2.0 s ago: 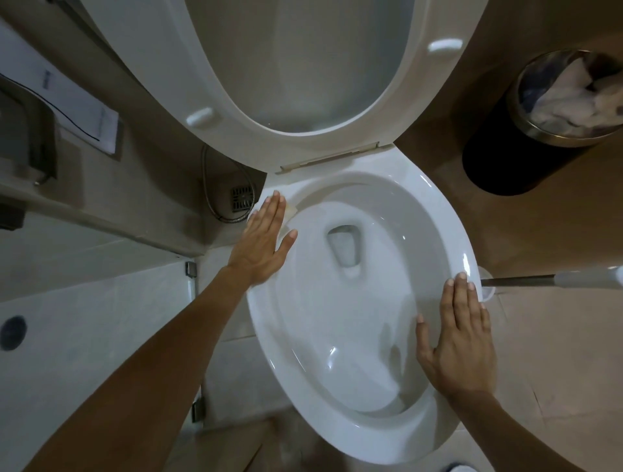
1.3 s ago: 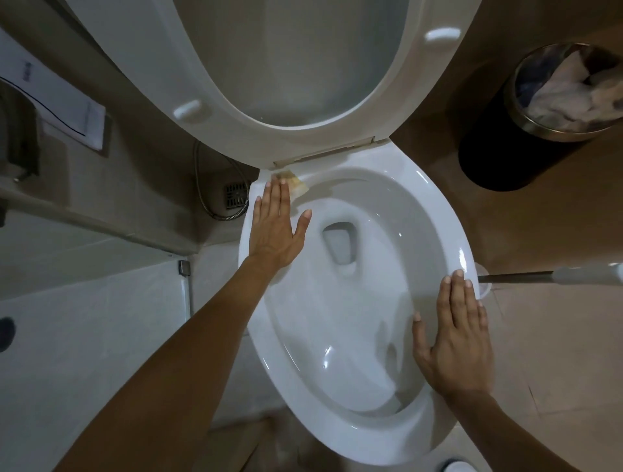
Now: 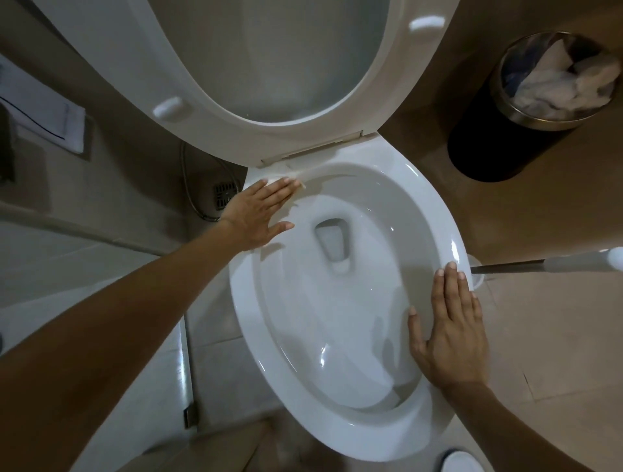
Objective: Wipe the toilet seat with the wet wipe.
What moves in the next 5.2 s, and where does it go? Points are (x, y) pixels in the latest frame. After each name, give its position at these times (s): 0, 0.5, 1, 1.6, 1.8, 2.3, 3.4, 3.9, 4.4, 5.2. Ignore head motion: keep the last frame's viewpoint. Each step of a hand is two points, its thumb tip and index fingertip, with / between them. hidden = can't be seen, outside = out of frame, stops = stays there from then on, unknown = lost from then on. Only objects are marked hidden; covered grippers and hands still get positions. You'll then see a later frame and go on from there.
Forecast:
stained white wet wipe: (277, 195) (324, 177) (263, 211) (257, 233) (256, 263) (254, 273) (276, 356) (257, 247) (292, 378) (362, 426)
left hand: (293, 222)/(297, 179) (324, 204)/(345, 172) (268, 237)/(284, 214) (266, 259)/(277, 234) (269, 296)/(272, 259) (265, 292)/(270, 265) (305, 376)/(294, 335) (266, 263)/(273, 239) (318, 389)/(314, 366) (364, 440)/(371, 406)
right hand: (413, 308)/(442, 272) (414, 309)/(444, 271) (414, 308)/(444, 271) (412, 309)/(443, 271) (413, 311)/(445, 271) (426, 310)/(445, 272) (423, 311)/(446, 272) stops

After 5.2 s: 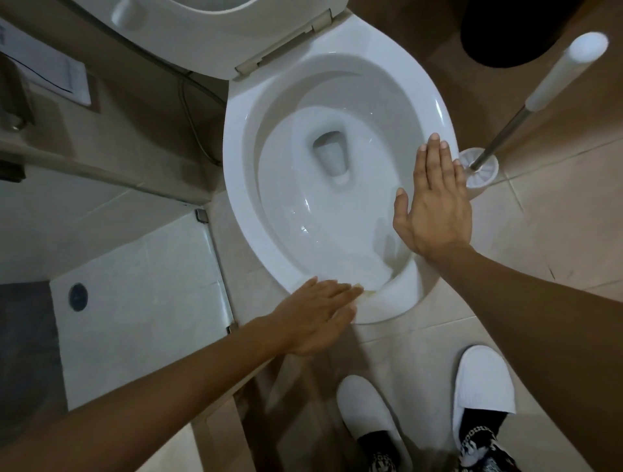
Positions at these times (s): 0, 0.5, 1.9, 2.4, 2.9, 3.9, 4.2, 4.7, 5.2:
stained white wet wipe: (352, 296) (381, 297) (235, 154) (256, 215) (264, 234) outside outside hidden hidden
white toilet seat and lid: (214, 21) (214, 21) (214, 21) (214, 21) (214, 21) (214, 21) (214, 21) outside outside
left hand: (352, 303)/(363, 282) (375, 333)/(385, 291) (252, 168)/(236, 150) (264, 225)/(239, 201) (267, 244)/(253, 227) outside unknown
right hand: (403, 189)/(429, 145) (400, 188)/(428, 144) (400, 190)/(430, 147) (399, 190)/(430, 147) (402, 191)/(429, 148) (385, 69)/outside unknown

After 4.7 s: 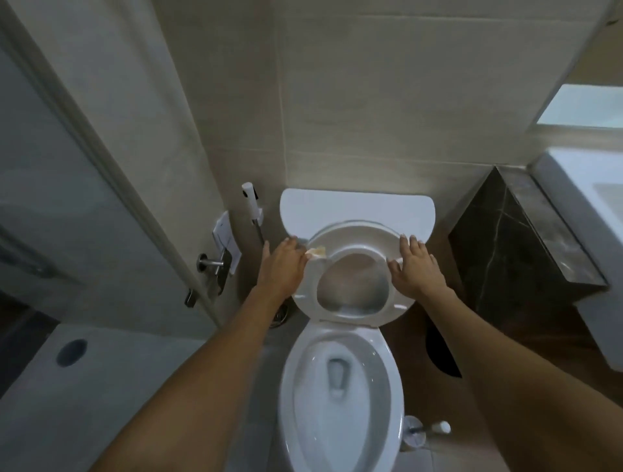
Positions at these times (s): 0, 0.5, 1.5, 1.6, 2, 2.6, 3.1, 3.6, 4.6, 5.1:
stained white wet wipe: (311, 254) (338, 213) (343, 348) (341, 373) (331, 452) outside outside outside outside outside
white toilet seat and lid: (354, 274) (351, 265) (353, 353) (353, 371) (347, 413) (340, 423) (340, 420) (336, 408) stops
left hand: (304, 250)/(304, 245) (332, 208)/(333, 201) (334, 367)/(334, 332) (330, 394)/(330, 356) outside/(325, 432) outside/(323, 465) outside/(327, 468) outside/(321, 461) outside outside
right hand: (388, 257)/(404, 234) (369, 221)/(375, 211) (366, 375)/(373, 336) (363, 408)/(368, 363) outside/(360, 438) outside outside outside/(367, 471) outside/(247, 429) outside

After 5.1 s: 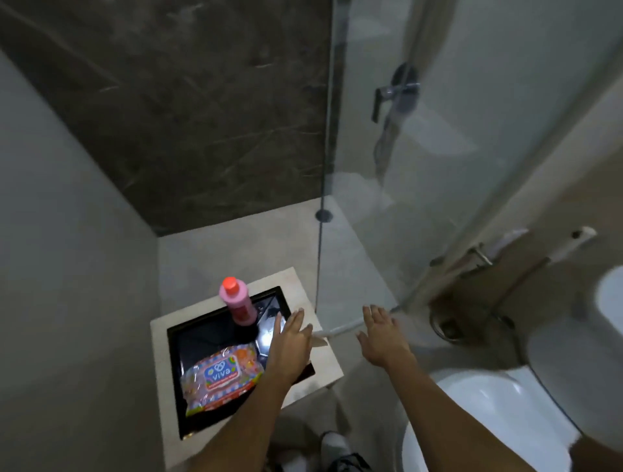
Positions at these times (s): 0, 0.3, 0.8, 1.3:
stained white wet wipe: (315, 340) (283, 344) (270, 332) (275, 341)
left hand: (305, 334)/(307, 327) (274, 372)/(274, 360) (264, 331)/(264, 327) (278, 352)/(260, 337)
right hand: (358, 327)/(367, 301) (326, 331)/(327, 304) (306, 338)/(305, 315) (309, 353)/(308, 332)

